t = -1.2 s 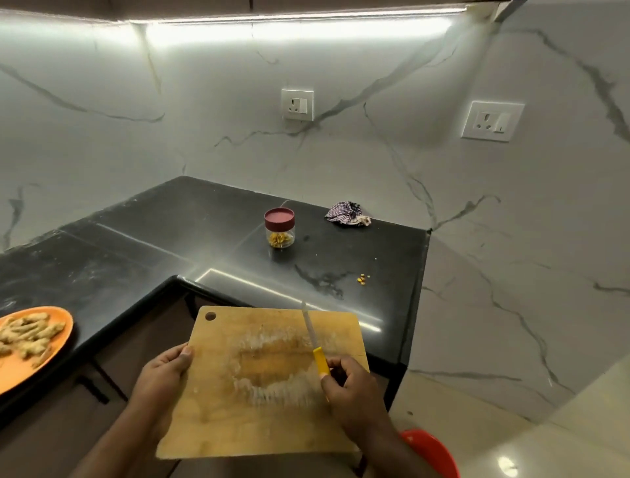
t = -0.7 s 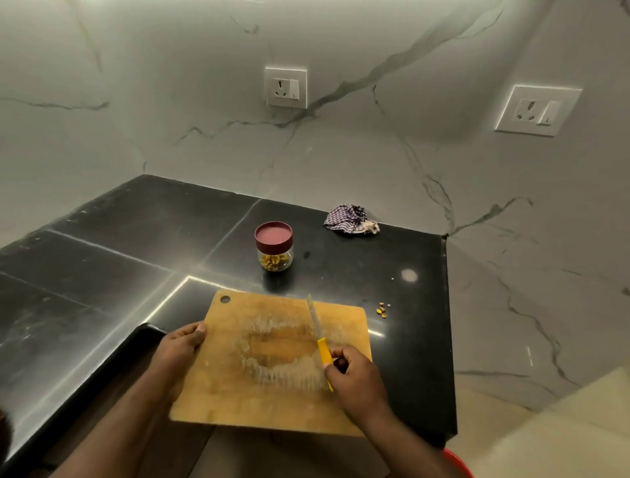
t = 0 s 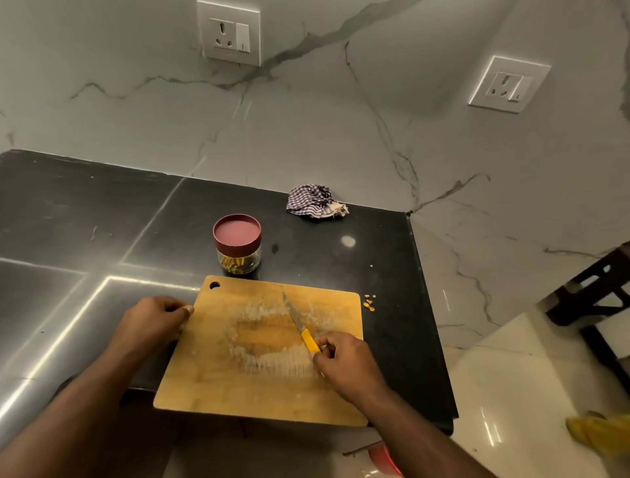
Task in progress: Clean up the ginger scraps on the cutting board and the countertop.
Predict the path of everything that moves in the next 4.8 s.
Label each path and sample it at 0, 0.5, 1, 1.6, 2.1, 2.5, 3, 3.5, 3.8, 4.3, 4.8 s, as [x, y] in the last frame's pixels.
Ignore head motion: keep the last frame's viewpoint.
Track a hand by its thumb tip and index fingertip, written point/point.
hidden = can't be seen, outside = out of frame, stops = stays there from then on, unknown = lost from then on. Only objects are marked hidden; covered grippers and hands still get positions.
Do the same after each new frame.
yellow-handled knife: [304, 331] [302, 335] [290, 331] stops
small yellow ginger scraps: [369, 303] [369, 303] [369, 316] [368, 332] [378, 358] [388, 385] hidden hidden hidden hidden hidden
left hand: [191, 309]/[190, 311] [320, 325]/[316, 312] [339, 337]/[323, 320] [289, 452]/[301, 440] [378, 437]/[391, 421] [372, 427]/[392, 420] [371, 423]/[388, 414] [369, 423]/[382, 414] [381, 427]/[397, 420] [380, 416]/[397, 411] [369, 407]/[385, 410]
right hand: [312, 348]/[312, 345] [333, 330]/[325, 323] [369, 296]/[356, 284] [379, 318]/[364, 307] [380, 349]/[362, 340] [399, 358]/[380, 353] [399, 387]/[381, 385] [393, 398]/[375, 395] [401, 408]/[383, 406] [398, 420]/[380, 416] [329, 272]/[319, 278]

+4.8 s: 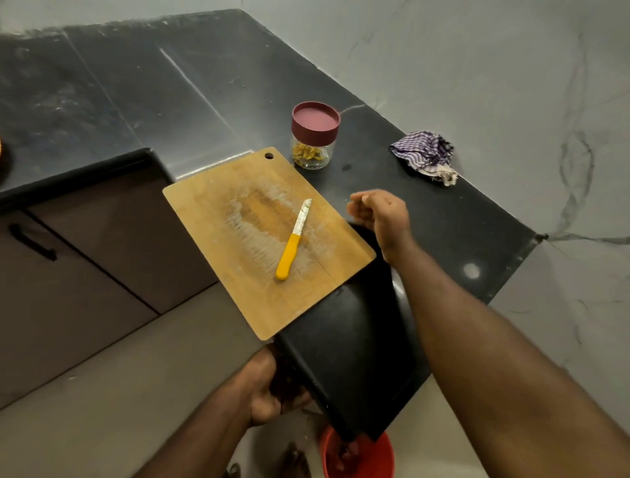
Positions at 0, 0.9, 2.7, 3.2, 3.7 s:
left hand: [302, 345]/[311, 361] [302, 346]/[319, 356] [375, 469]/[381, 477] [362, 449]/[371, 432] [373, 455]/[364, 438]
right hand: [364, 202]/[351, 203] [342, 307]/[329, 302] outside [376, 461]/[373, 449] [376, 455]/[367, 447]

